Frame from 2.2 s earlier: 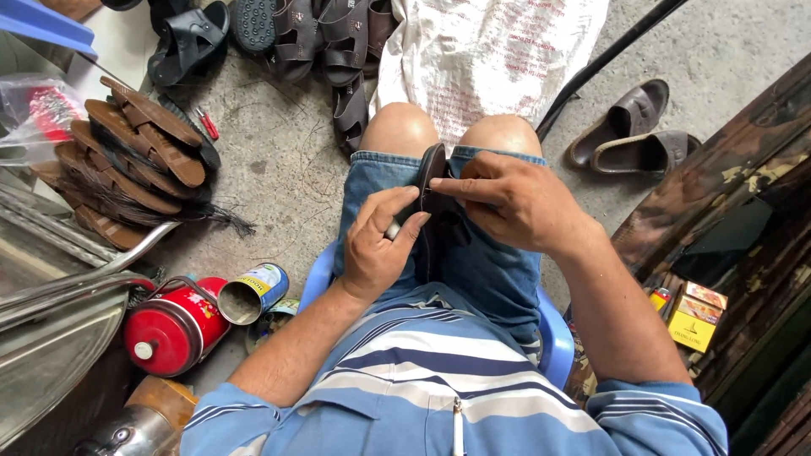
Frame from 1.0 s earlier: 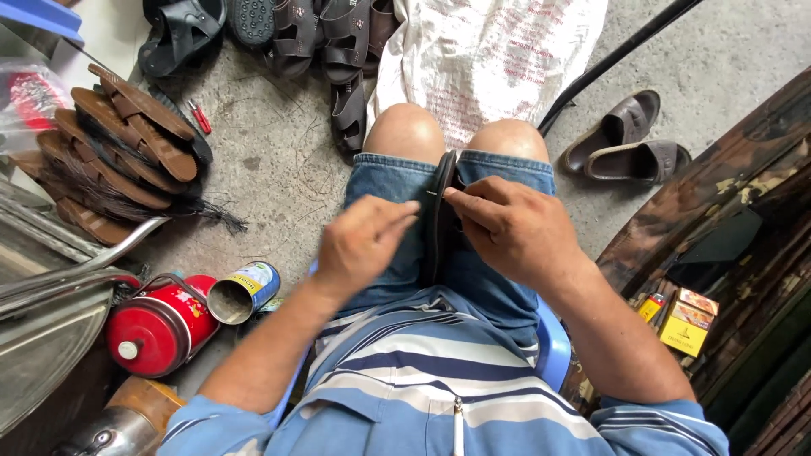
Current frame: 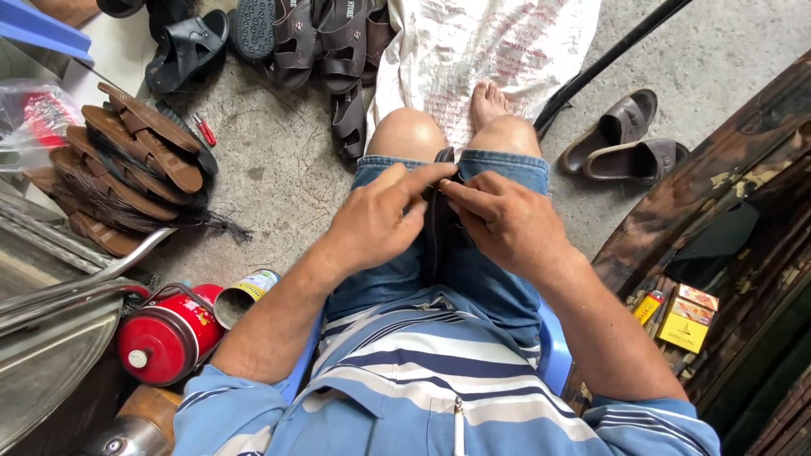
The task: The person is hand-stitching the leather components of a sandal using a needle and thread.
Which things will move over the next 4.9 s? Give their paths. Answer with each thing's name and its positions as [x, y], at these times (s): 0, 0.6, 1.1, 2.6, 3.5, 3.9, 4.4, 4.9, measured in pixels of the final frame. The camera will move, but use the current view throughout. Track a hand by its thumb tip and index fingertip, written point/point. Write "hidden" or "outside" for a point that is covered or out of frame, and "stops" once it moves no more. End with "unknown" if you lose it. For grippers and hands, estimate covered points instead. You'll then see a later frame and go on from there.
stitching awl needle: hidden hidden [444, 205] hidden [443, 193] [442, 187] [440, 180] [437, 179]
left hand: [422, 207]/[446, 174] [453, 193]/[457, 185] [430, 218]/[434, 213] [416, 203]/[430, 177] [436, 211]/[425, 182] [442, 210]/[440, 187] [425, 217]/[430, 197] [421, 189]/[426, 174]
right hand: [464, 209]/[445, 188] [499, 224]/[487, 168] [449, 209]/[452, 196] [468, 175]/[458, 168] [469, 195]/[448, 178] [478, 196]/[451, 178] [469, 194]/[454, 181] [463, 193]/[452, 181]

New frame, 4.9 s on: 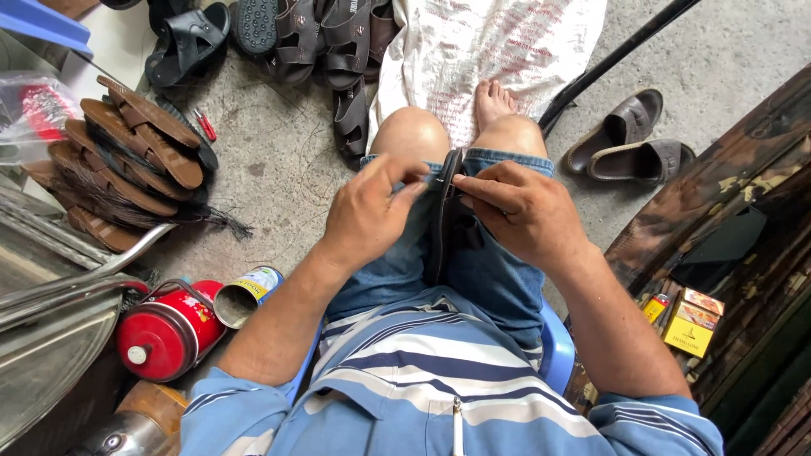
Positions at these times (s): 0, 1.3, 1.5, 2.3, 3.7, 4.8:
dark brown leather sandal: [450, 215] [448, 220] [450, 221] [456, 216] [454, 220] [440, 238]
stitching awl needle: [442, 180] hidden hidden hidden hidden [747, 252]
black smartphone: [724, 247] [724, 247] [724, 247] [724, 247] [724, 247] [745, 243]
left hand: [425, 190]/[431, 175] [445, 189]/[451, 184] [448, 199]/[455, 186] [431, 216]/[437, 201] [456, 211]/[440, 146] [420, 266]/[416, 240]
right hand: [468, 194]/[458, 182] [458, 198]/[457, 209] [462, 185]/[464, 203] [657, 136]/[649, 152] [519, 190]/[515, 184] [693, 245]/[764, 264]

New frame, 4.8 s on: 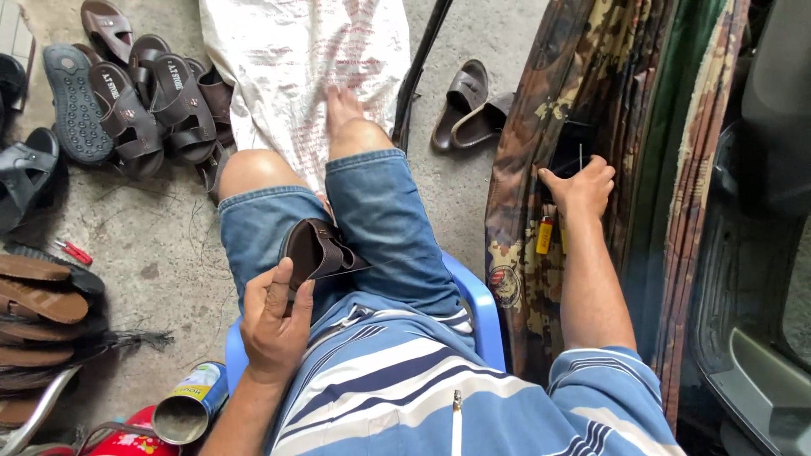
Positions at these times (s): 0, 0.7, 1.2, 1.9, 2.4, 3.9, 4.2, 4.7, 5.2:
dark brown leather sandal: [317, 253] [315, 232] [325, 237] [323, 231] [301, 223] [301, 204] [298, 204] [294, 206] [304, 213]
stitching awl needle: [580, 156] [583, 161] hidden hidden hidden hidden [287, 211] stops
black smartphone: [574, 149] [571, 154] [571, 152] [561, 160] stops
left hand: [308, 286]/[284, 265] [310, 257]/[290, 230] [320, 266]/[302, 239] [239, 249]/[241, 235] [275, 244]/[257, 205] [305, 227]/[280, 188] [267, 252]/[267, 245] [285, 233]/[280, 200] [302, 213]/[303, 204]
right hand: [543, 168]/[596, 160] [542, 175]/[592, 161] [542, 165]/[583, 149] [356, 258]/[345, 254] [346, 217]/[317, 200] [323, 212]/[300, 208] [321, 211]/[301, 207] [319, 219]/[293, 210] [356, 203]/[318, 188]

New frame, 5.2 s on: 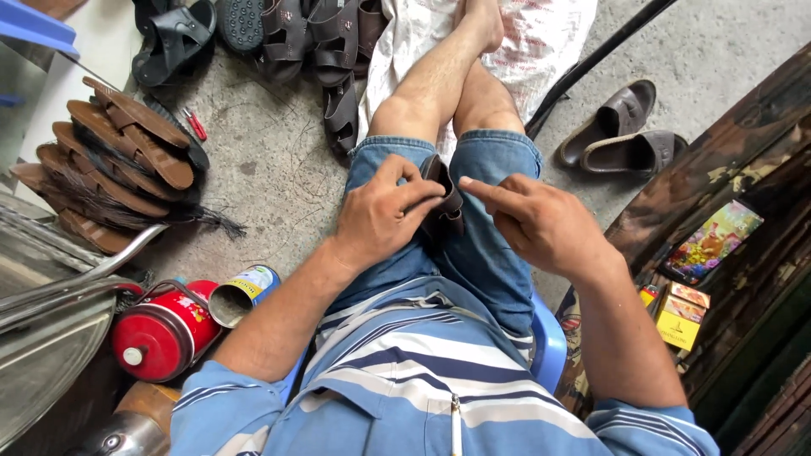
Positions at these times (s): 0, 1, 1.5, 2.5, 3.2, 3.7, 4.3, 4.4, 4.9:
stitching awl needle: [424, 194] [433, 202] [749, 159] hidden hidden hidden [422, 185] stops
left hand: [440, 200]/[444, 191] [421, 218]/[424, 216] [411, 221]/[413, 203] [403, 212]/[412, 195] [420, 206]/[425, 167] [427, 202]/[427, 165] [413, 202]/[411, 188] [399, 218]/[403, 212] [411, 198]/[407, 175]
right hand: [497, 212]/[467, 182] [440, 205]/[446, 202] [702, 138]/[691, 121] [438, 189]/[434, 181] [458, 205]/[438, 187] [464, 209]/[435, 189] [450, 199]/[438, 187] stops

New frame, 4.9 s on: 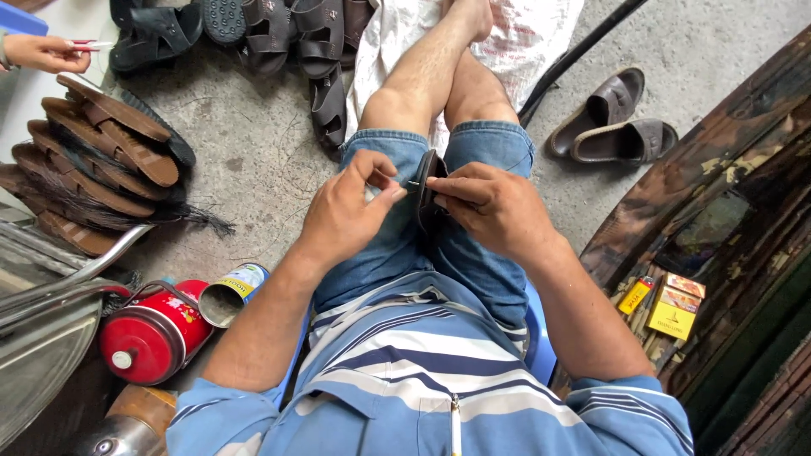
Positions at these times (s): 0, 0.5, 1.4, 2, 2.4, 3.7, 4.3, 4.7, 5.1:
dark brown leather sandal: [430, 193] [431, 203] [413, 205] [450, 192] [434, 194] [409, 205] [378, 196] [379, 205] [420, 205]
stitching awl needle: [414, 184] hidden hidden [457, 180] hidden hidden [462, 185] [444, 194] hidden
left hand: [400, 195]/[396, 172] [411, 195]/[429, 171] [418, 185]/[423, 177] [421, 198]/[425, 194] [415, 203]/[421, 202] [397, 208]/[408, 180] [421, 219]/[382, 199] [255, 266]/[275, 248] [229, 334]/[220, 295]
right hand: [444, 200]/[429, 187] [502, 198]/[470, 169] [431, 193]/[430, 169] [444, 189]/[444, 195] [458, 192]/[454, 191] [437, 189]/[430, 182] [432, 193]/[441, 202] [415, 206]/[424, 201] [388, 234]/[380, 223]

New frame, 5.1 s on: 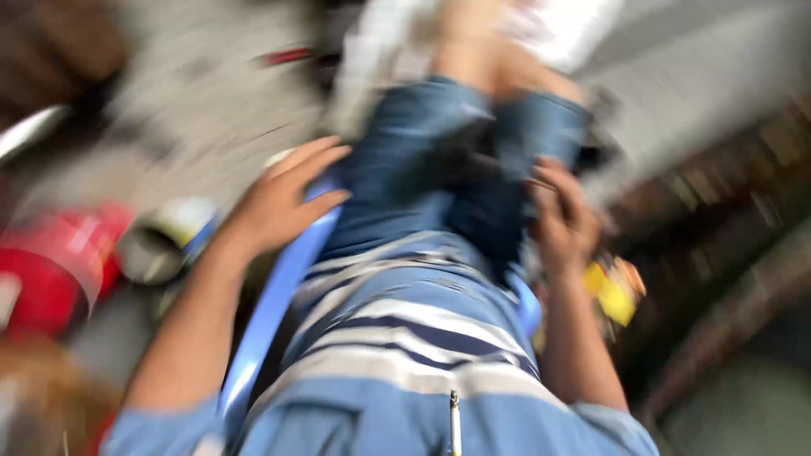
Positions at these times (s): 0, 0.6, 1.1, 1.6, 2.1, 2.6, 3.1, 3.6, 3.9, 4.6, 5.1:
black smartphone: [797, 326] [797, 326] [797, 326] [797, 326] [797, 326] [787, 340] [757, 324] outside [788, 346] [745, 330] [758, 318]
yellow cigarette pack: [616, 291] [632, 281] [715, 331] [708, 342] [688, 336] [684, 332] [674, 311] [739, 344] [685, 325] [669, 314] [807, 352]
yellow lighter: [635, 334] [635, 334] [635, 334] [635, 334] [635, 334] [635, 334] [635, 334] [635, 334] [635, 334] [679, 366] [671, 358]
camouflage hammock: [672, 253] [672, 253] [672, 253] [672, 253] [672, 253] [672, 253] [672, 253] [672, 253] [672, 253] [672, 253] [709, 353]
left hand: [337, 198]/[343, 151] [430, 158]/[435, 126] [498, 160]/[524, 140] [585, 182]/[608, 168] [607, 292]/[620, 296] [599, 280]/[606, 284] [604, 295]/[608, 298] [611, 297]/[618, 284] [619, 313]/[634, 272] [605, 294]/[615, 269] [642, 267]/[677, 254]
right hand: [537, 187]/[541, 173] [614, 291]/[642, 285] [706, 341]/[719, 339] [699, 355]/[706, 353] [665, 347]/[690, 353] [669, 322]/[707, 337] [659, 300]/[686, 315] [726, 323]/[728, 330] [645, 303]/[643, 294] [662, 350]/[661, 357] [652, 364]/[645, 341]

